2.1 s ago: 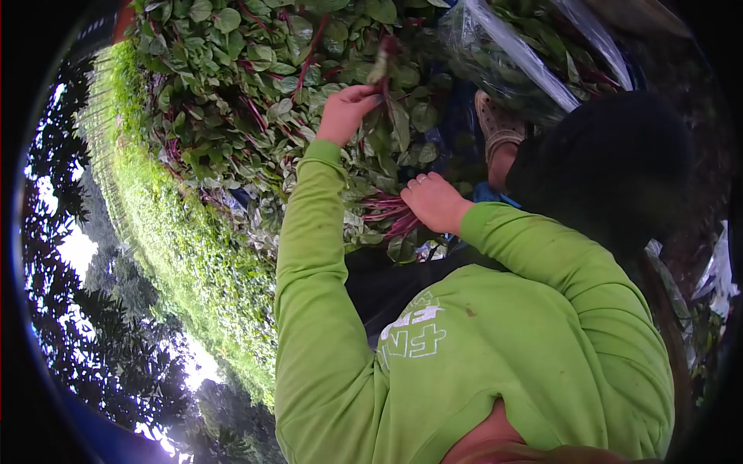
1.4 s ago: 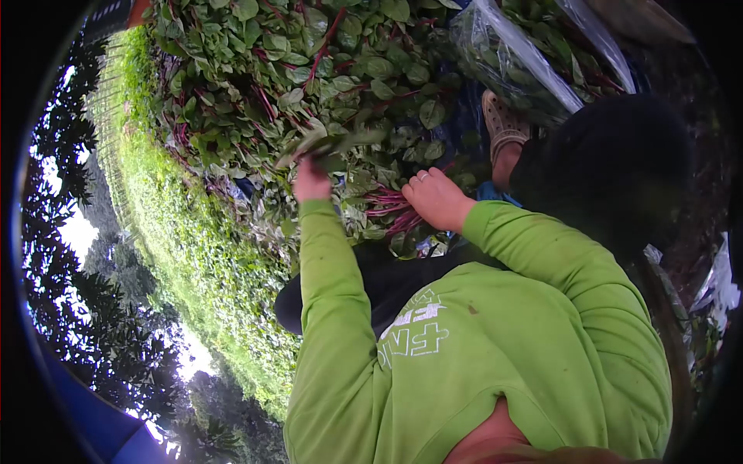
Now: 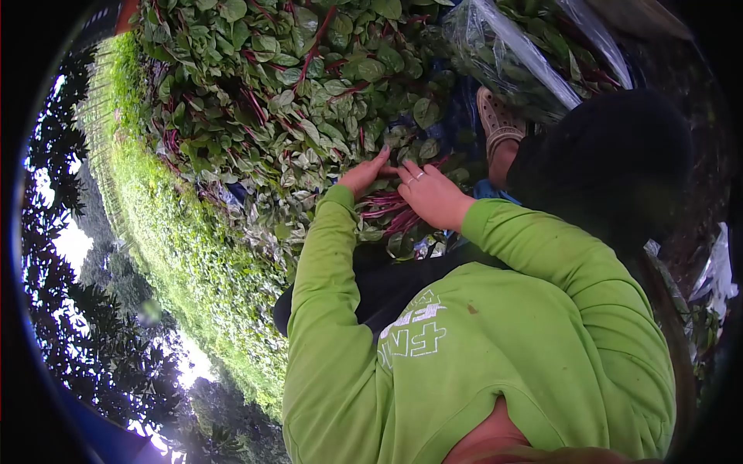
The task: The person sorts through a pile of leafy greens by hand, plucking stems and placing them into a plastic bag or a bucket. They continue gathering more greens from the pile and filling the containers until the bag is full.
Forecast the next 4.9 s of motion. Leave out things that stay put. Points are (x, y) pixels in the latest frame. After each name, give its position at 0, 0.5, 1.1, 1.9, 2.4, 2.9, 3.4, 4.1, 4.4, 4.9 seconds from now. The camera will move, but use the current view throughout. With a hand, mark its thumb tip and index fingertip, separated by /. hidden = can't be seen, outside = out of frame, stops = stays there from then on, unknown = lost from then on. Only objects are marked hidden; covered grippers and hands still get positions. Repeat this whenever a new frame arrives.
long leafy red stem: (316, 44) (316, 44) (316, 44) (316, 44) (316, 44) (316, 44) (316, 44) (316, 44) (343, 70) (397, 113)
left hand: (388, 148)/(395, 173) (419, 96)/(424, 90) (411, 162)/(409, 153) (409, 162)/(417, 181) (390, 161)/(389, 162) (362, 171)/(360, 167) (411, 161)/(413, 161) (377, 62)/(379, 55) (399, 139)/(405, 133) (396, 154)/(408, 165)
right hand: (417, 200)/(409, 185) (419, 205)/(413, 195) (416, 206)/(412, 197) (409, 214)/(402, 202) (410, 211)/(404, 201) (404, 211)/(397, 202) (407, 209)/(401, 199) (411, 202)/(406, 193) (412, 201)/(405, 190) (419, 203)/(404, 185)

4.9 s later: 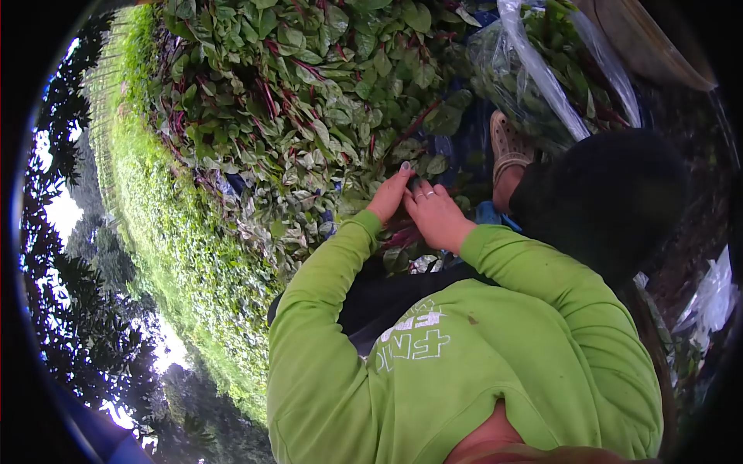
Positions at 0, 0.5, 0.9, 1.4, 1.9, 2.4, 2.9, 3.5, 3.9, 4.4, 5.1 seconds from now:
bunch of red-stemmed greens: (416, 229) (420, 223) (417, 227) (404, 229) (364, 127) hidden hidden hidden hidden hidden (607, 49)
clear plastic bag: (551, 74) (551, 74) (551, 74) (551, 74) (551, 74) (551, 74) (551, 74) (566, 76) (552, 84) (568, 93) (556, 97)
left hand: (407, 167)/(416, 179) (418, 139)/(416, 133) (423, 167)/(423, 160) (399, 177)/(414, 200) (299, 143)/(301, 125) (301, 99)/(292, 74) (368, 86)/(360, 66) (516, 53)/(503, 43) (466, 68)/(470, 53) (532, 9)/(521, 10) outside/(522, 7)
right hand: (425, 218)/(413, 198) (425, 218)/(418, 206) (424, 219)/(418, 207) (419, 219)/(410, 205) (449, 129)/(442, 90) unknown

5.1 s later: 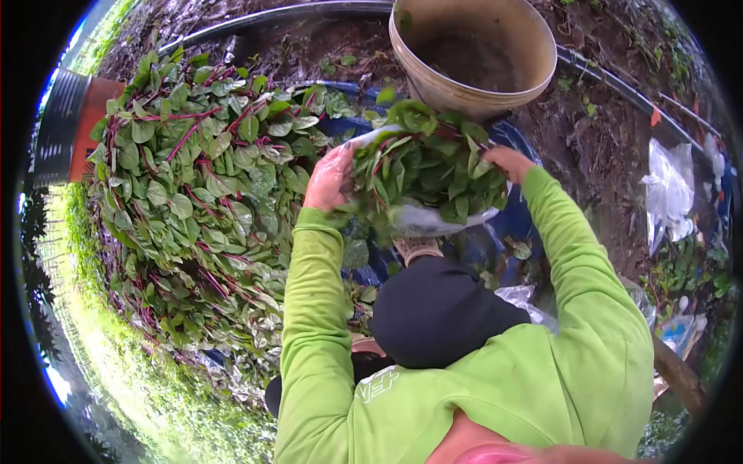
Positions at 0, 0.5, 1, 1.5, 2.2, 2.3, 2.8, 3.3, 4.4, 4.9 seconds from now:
bunch of red-stemmed greens: (427, 166) (414, 200) (430, 196) (455, 189) (467, 182) (467, 182) (467, 182) hidden hidden hidden
clear plastic bag: (424, 197) (407, 190) (415, 189) (411, 192) (416, 177) (414, 164) (424, 182) (424, 169) (399, 163) (409, 163)
left hand: (351, 146)/(365, 144) (323, 185)/(329, 180) (344, 194)/(345, 181) (341, 193)/(349, 192) (325, 165)/(332, 161) (308, 144)/(318, 143) (341, 170)/(341, 164) (372, 229)/(364, 219) (223, 438)/(208, 428) (195, 365)/(194, 365)
right hand: (478, 168)/(467, 155) (462, 188)/(440, 167) (464, 169)/(461, 161) (473, 184)/(469, 167) (523, 161)/(524, 154) (533, 156)/(535, 150) (542, 171)/(546, 151) (430, 152)/(417, 145) (409, 200)/(366, 177) (208, 286)/(186, 266)

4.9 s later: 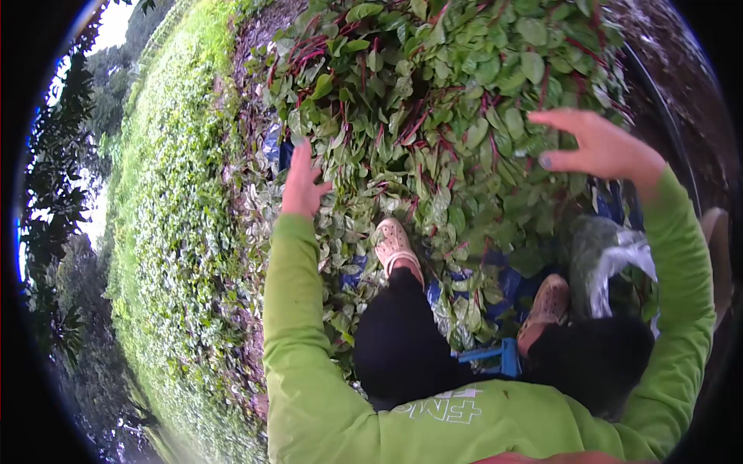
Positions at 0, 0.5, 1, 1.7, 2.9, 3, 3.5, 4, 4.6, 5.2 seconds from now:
armful of leafy greens: hidden (324, 35) (297, 54) (303, 72) (324, 84) (340, 90) (510, 153) (491, 199) (453, 196) hidden
armful of leafy greens: hidden hidden hidden hidden hidden hidden hidden (365, 86) (338, 66) (344, 72)
left hand: (316, 150)/(299, 145) (303, 64)/(283, 67) (329, 49)/(311, 45) (288, 101)/(295, 115) (269, 136)/(289, 113) (275, 144)/(298, 121) (435, 58)/(477, 48) (491, 252)/(505, 254) (350, 147)/(315, 120) (365, 110)/(351, 100)
right hand: (549, 160)/(532, 111) outside (293, 3)/outside (306, 45)/(323, 37) (280, 118)/(313, 105) (285, 124)/(321, 112) (414, 164)/(449, 139) (501, 242)/(502, 213) (372, 77)/(402, 66) (364, 84)/(376, 72)

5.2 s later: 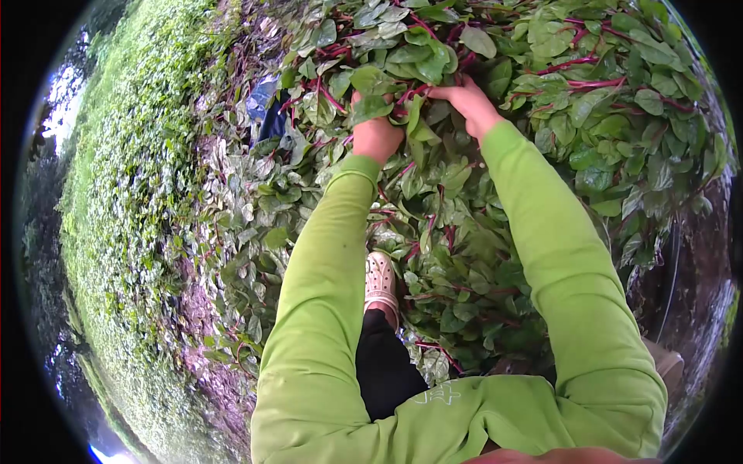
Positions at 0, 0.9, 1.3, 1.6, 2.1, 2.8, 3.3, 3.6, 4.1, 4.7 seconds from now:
armful of leafy greens: (401, 58) (448, 131) (643, 358) (564, 271) (574, 319) (563, 283) stops
leafy red stem: hidden hidden hidden hidden hidden hidden hidden hidden (636, 285) (678, 325)
left hand: (407, 120)/(394, 98) (422, 178)/(403, 166) (628, 372)/(661, 356) (562, 340)/(584, 318) (544, 365)/(568, 346) (548, 332)/(566, 324) (546, 358)/(562, 340) (561, 386)/(573, 369) (566, 366)/(579, 351) (544, 351)/(547, 346)
right hand: (428, 93)/(444, 77) (458, 160)/(482, 140) (668, 388)/(679, 361) (597, 315)/(588, 305) (616, 353)/(617, 347) (551, 322)/(577, 298) (640, 354)/(640, 346) (650, 294)/(643, 293) (641, 289)/(640, 286) (699, 341)/(700, 307)

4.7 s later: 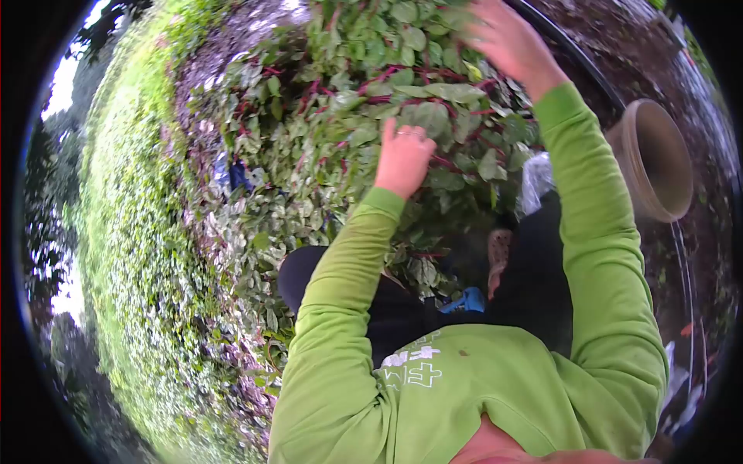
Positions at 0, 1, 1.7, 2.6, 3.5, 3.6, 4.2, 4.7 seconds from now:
leafy red stem: (462, 29) (408, 167) (434, 176) (432, 197) (417, 209) (430, 220) (436, 242) (469, 234)
leafy red stem: hidden hidden hidden hidden hidden hidden (438, 168) (458, 150)
left hand: (422, 152)/(425, 150) (352, 178)/(352, 163) (410, 189)/(410, 184) (427, 203)/(422, 194) (396, 217)/(397, 200) (416, 228)/(419, 216) (359, 178)/(348, 165) (433, 140)/(433, 131)
right hand: (489, 8)/(469, 6) (445, 189)/(445, 165) (490, 164)/(486, 153) (443, 204)/(432, 190) (434, 213)/(423, 199) (448, 225)/(438, 210) (450, 253)/(447, 247) (475, 242)/(472, 235)

